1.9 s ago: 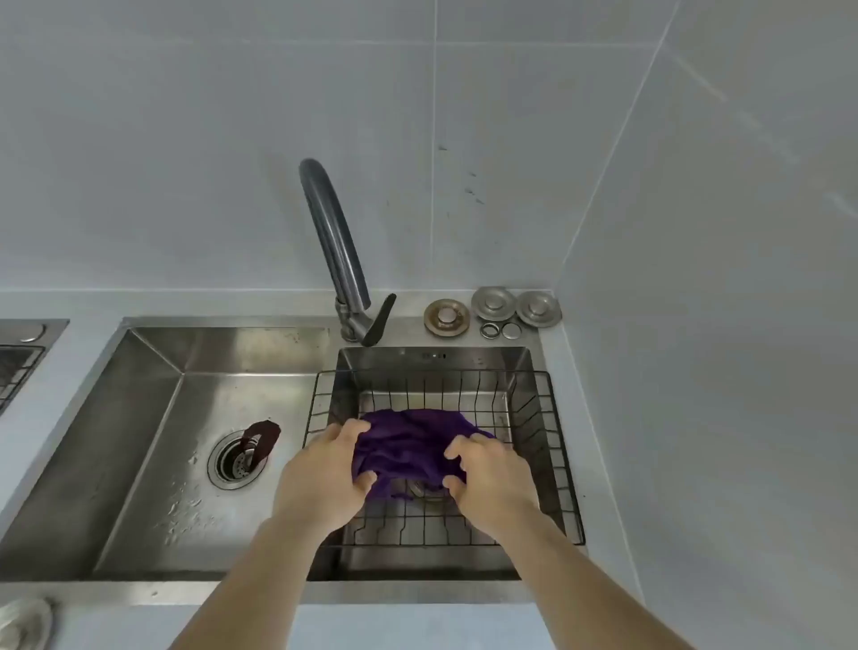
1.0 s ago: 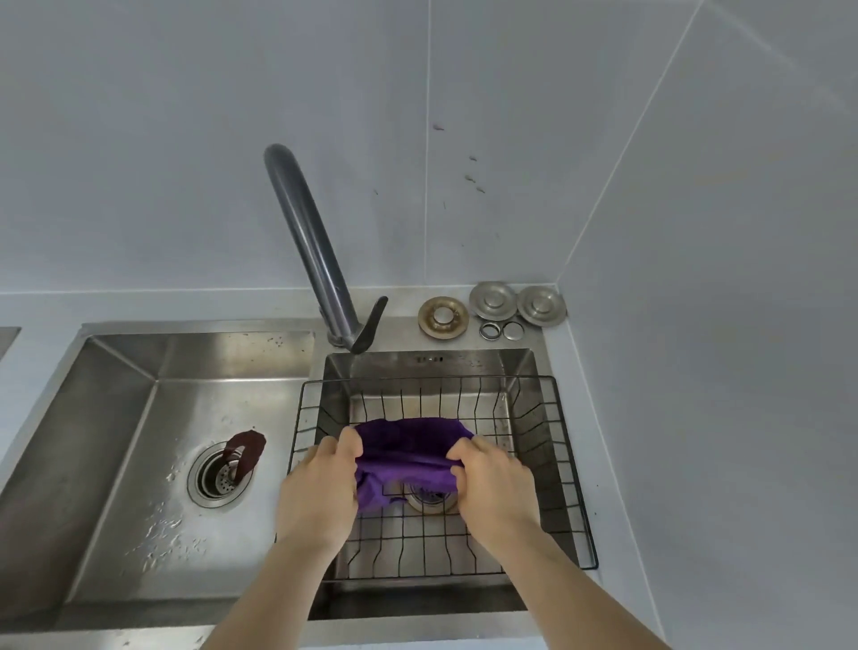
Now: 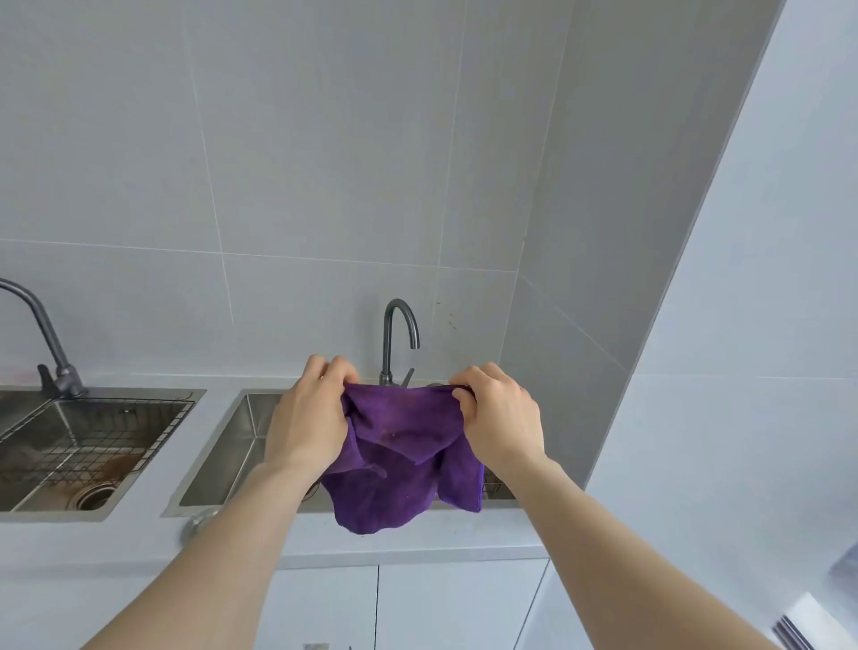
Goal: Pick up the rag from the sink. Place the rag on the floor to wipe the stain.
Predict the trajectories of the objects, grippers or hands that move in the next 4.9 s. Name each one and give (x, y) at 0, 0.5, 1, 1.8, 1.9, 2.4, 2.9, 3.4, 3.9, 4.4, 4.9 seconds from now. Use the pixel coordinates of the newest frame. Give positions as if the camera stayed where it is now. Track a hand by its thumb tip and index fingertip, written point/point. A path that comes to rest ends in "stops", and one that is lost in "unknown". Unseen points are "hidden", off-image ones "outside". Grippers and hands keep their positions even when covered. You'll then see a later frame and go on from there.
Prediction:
purple rag: (404, 452) (482, 491) outside outside outside outside outside outside outside outside outside
left hand: (331, 397)/(354, 389) (401, 436)/(430, 436) (479, 601)/(507, 602) outside outside outside outside outside stops
right hand: (463, 383)/(454, 383) (562, 430)/(547, 427) (648, 588)/(628, 587) outside outside outside outside outside outside outside outside

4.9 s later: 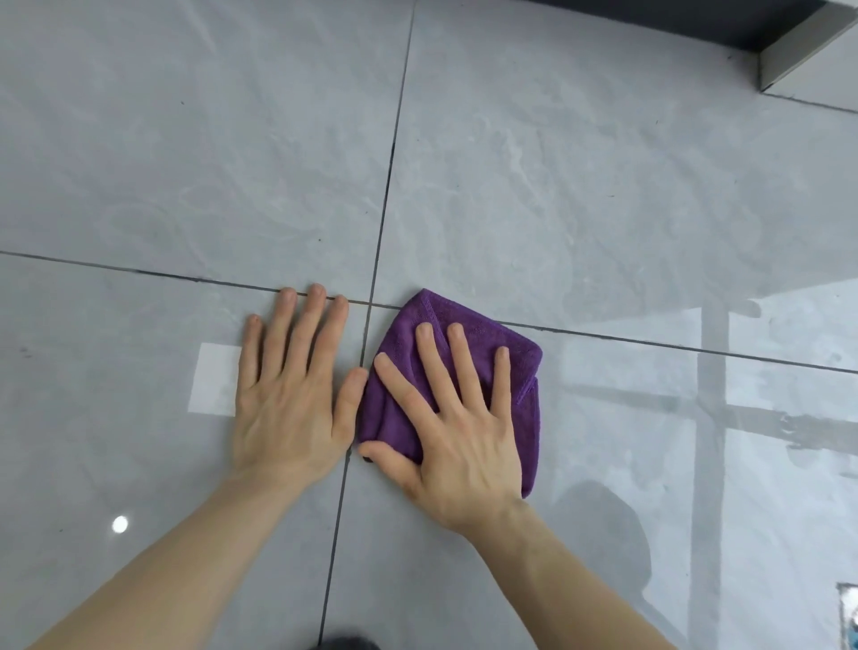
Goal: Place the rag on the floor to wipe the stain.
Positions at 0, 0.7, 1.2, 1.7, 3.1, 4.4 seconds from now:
purple rag: (453, 386) (540, 296) (479, 438) (475, 454) (481, 553) (614, 515)
left hand: (356, 362)/(333, 301) (355, 366)/(330, 300) (360, 367)/(332, 300) (362, 363)/(329, 294) (462, 576)/(439, 479) (317, 445)/(315, 375)
right hand: (367, 438)/(386, 356) (471, 293)/(508, 243) (396, 454)/(430, 390) (458, 525)/(495, 405) (528, 553)/(525, 513) (574, 533)/(559, 481)

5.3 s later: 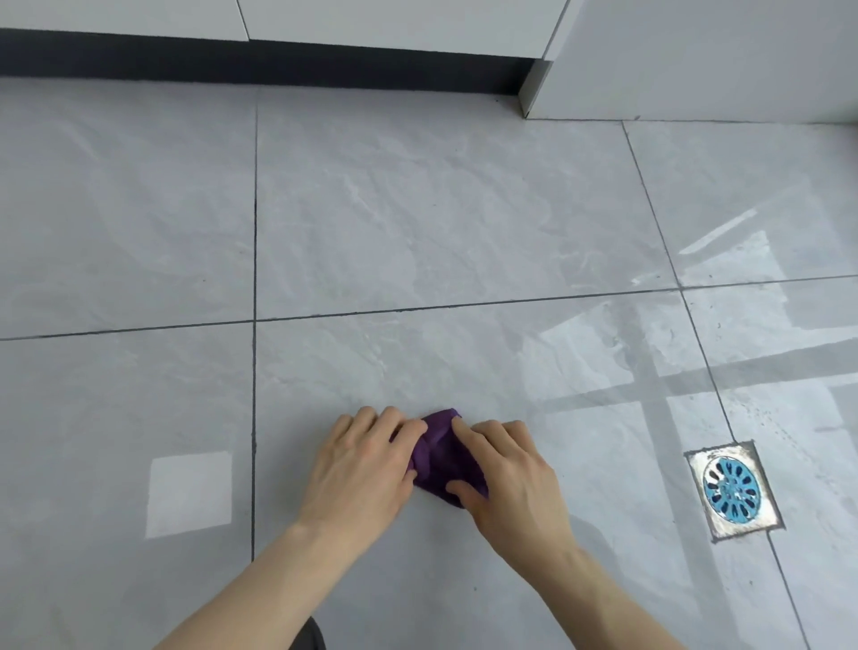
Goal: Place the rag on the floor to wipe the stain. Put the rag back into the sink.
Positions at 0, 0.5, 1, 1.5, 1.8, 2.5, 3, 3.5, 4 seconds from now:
purple rag: (441, 456) (400, 390) (412, 251) hidden hidden hidden hidden hidden hidden
left hand: (412, 473)/(419, 434) (357, 410)/(365, 381) (301, 250)/(333, 191) unknown
right hand: (455, 491)/(455, 432) (436, 399)/(429, 385) (501, 286)/(494, 243) unknown

